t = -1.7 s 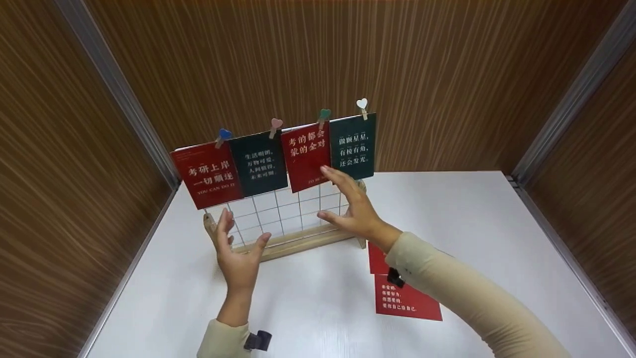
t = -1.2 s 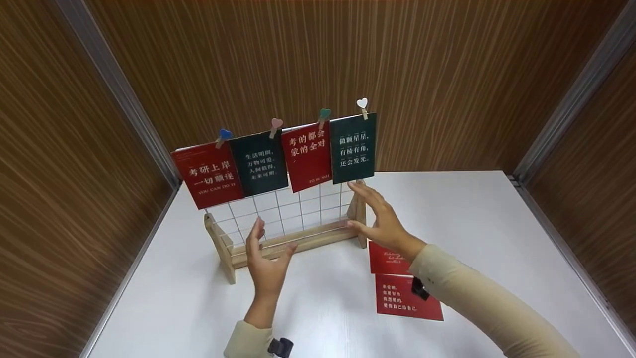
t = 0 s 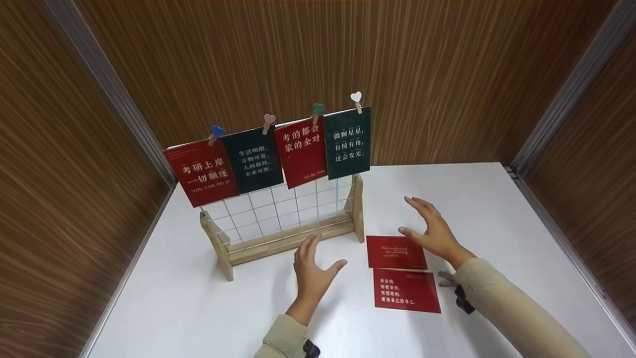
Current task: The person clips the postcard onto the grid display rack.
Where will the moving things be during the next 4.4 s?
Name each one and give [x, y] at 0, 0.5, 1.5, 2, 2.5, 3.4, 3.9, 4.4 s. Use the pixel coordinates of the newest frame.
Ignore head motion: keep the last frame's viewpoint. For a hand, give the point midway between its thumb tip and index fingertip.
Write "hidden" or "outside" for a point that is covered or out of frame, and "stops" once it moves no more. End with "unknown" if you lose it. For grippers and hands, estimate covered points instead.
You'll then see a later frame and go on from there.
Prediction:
left hand: [339, 244] [360, 250] [390, 269] [390, 276] [389, 278] [392, 279] [394, 279] [387, 274]
right hand: [407, 212] [428, 222] [445, 254] [448, 268] [449, 272] [449, 272] [451, 273] [449, 264]

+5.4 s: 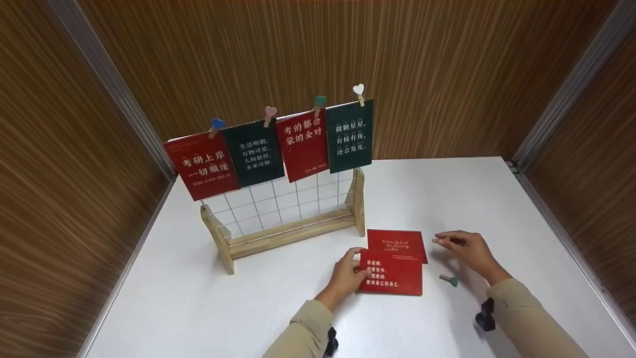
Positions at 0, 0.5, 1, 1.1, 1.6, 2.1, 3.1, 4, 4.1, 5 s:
red postcard with four lines of small Chinese text: [391, 272] [376, 262] [363, 247] [360, 244] [349, 228] [341, 217] [331, 205] [326, 199] stops
orange heart clothespin: [439, 240] [426, 233] [408, 219] [404, 216] [387, 201] [371, 189] [355, 181] [350, 176] [349, 176] [344, 177]
left hand: [373, 258] [359, 252] [345, 241] [343, 238] [332, 224] [325, 215] [314, 204] [311, 199] stops
right hand: [441, 237] [431, 229] [416, 214] [413, 210] [397, 197] [381, 186] [365, 176] [358, 171] [358, 171] [352, 171]

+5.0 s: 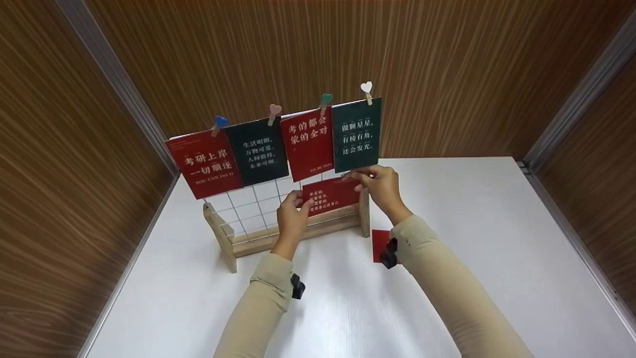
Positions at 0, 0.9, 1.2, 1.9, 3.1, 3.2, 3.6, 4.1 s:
left hand: [316, 195] [316, 198] [317, 200] [316, 206] [362, 229] [366, 230] [376, 235] [382, 240]
right hand: [357, 171] [359, 173] [364, 173] [377, 179] [420, 208] [423, 211] [434, 224] [444, 240]

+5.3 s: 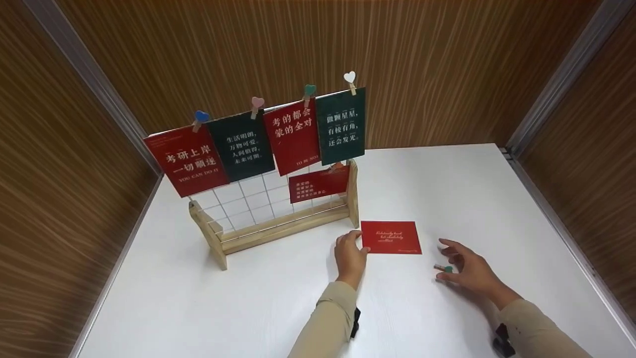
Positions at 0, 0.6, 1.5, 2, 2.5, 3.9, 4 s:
red postcard with cursive English text: [391, 238] [385, 246] [385, 255] [389, 257] [389, 257] [387, 252] [385, 249]
left hand: [370, 237] [363, 241] [358, 244] stops
right hand: [442, 257] [447, 269] [446, 268] [446, 264] [444, 263] [444, 259] [444, 257]

